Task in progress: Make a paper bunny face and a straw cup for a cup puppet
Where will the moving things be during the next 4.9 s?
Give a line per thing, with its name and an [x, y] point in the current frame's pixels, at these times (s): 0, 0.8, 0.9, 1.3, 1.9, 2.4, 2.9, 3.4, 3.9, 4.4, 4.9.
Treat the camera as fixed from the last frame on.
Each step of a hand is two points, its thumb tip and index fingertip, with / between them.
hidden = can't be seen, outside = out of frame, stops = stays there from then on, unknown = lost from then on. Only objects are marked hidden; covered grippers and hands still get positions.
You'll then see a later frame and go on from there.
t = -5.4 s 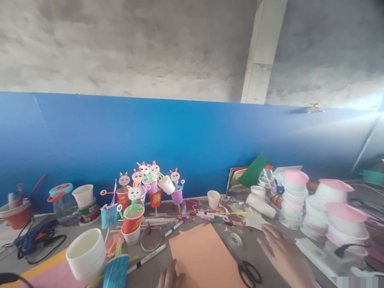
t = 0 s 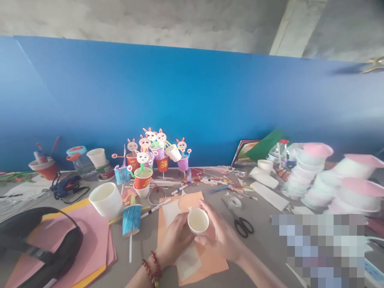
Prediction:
white paper cup: [198, 222] hidden hidden hidden [191, 219] [188, 221] [195, 222] [199, 221] stops
left hand: [194, 234]/[196, 215] [190, 246]/[193, 246] [189, 246]/[192, 245] [188, 242]/[191, 241] [192, 259]/[191, 252] [187, 233]/[191, 211] [198, 233]/[199, 211] [195, 230]/[197, 209] [193, 234]/[195, 209] [193, 239]/[196, 208] [195, 229]/[196, 208]

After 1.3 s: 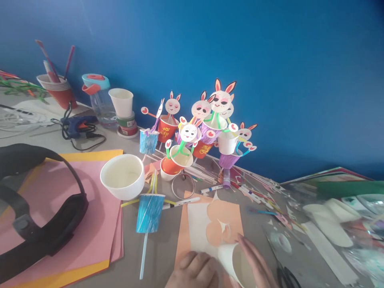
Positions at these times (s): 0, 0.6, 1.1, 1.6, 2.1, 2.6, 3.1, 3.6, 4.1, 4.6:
white paper cup: hidden [242, 268] [248, 285] [253, 284] [262, 287] [251, 277] [239, 263] [234, 252] [237, 256] [237, 257]
left hand: [211, 269]/[216, 270] outside/[213, 284] [231, 285]/[244, 253] [242, 286]/[247, 249] [237, 275]/[243, 244] [227, 271]/[235, 236] [217, 265]/[230, 228] [219, 249]/[227, 223] [220, 255]/[229, 227] [214, 253]/[229, 228]

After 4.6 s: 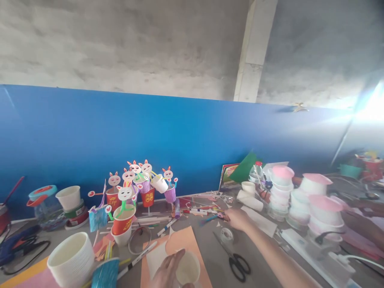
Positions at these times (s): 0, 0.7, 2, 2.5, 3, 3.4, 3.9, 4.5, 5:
black and white marker pen: [225, 218] [220, 243] [204, 242] [203, 242] [201, 239] [203, 235] [201, 238] stops
left hand: [181, 287]/[185, 251] [185, 280]/[184, 252] outside/[186, 252] unknown
right hand: [224, 221]/[224, 216] [214, 238]/[213, 245] [200, 238]/[200, 248] [198, 237]/[200, 252] [198, 234]/[199, 248] [201, 231]/[200, 241] [196, 234]/[197, 245] [192, 240]/[189, 237] [189, 244]/[187, 238]

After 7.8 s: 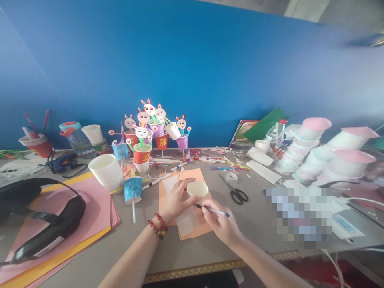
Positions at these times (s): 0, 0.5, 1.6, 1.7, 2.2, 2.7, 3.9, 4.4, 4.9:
black and white marker pen: [213, 210] [205, 213] [222, 177] [219, 175] [203, 163] [179, 169] [178, 175] [182, 168] [199, 168]
right hand: [205, 208]/[201, 210] [199, 210]/[197, 214] [214, 175]/[215, 179] [211, 173]/[212, 178] [198, 158]/[197, 163] [174, 173]/[172, 173] [174, 184]/[170, 183] [175, 175]/[172, 173] [195, 167]/[198, 169]

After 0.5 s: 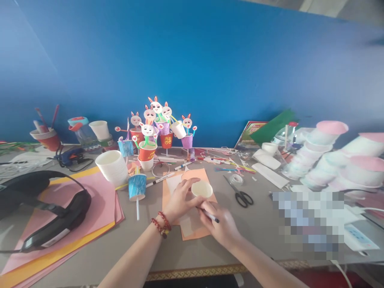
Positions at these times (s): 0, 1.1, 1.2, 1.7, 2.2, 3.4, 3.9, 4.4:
black and white marker pen: [209, 214] [228, 179] [225, 176] [208, 164] [184, 168] [183, 174] [186, 168] [204, 168]
right hand: [203, 211]/[200, 215] [219, 176]/[220, 181] [216, 174]/[217, 180] [203, 159]/[202, 163] [178, 173]/[176, 172] [178, 183]/[174, 182] [179, 174]/[176, 172] [200, 167]/[203, 170]

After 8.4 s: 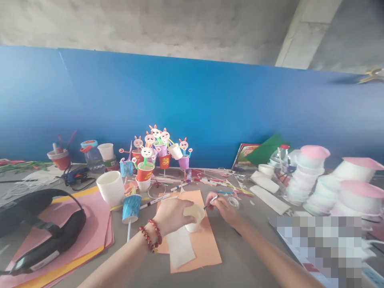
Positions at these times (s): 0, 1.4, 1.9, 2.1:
white paper cup: [194, 218] [202, 182] [206, 184] [206, 184]
black and white marker pen: [211, 202] [208, 213] stops
left hand: [195, 220]/[194, 206] [205, 182]/[201, 177] [197, 195]/[196, 189] [196, 238]/[192, 210]
right hand: [211, 202]/[209, 207] [220, 224]/[202, 214] [219, 222]/[202, 215] [217, 221]/[202, 214]

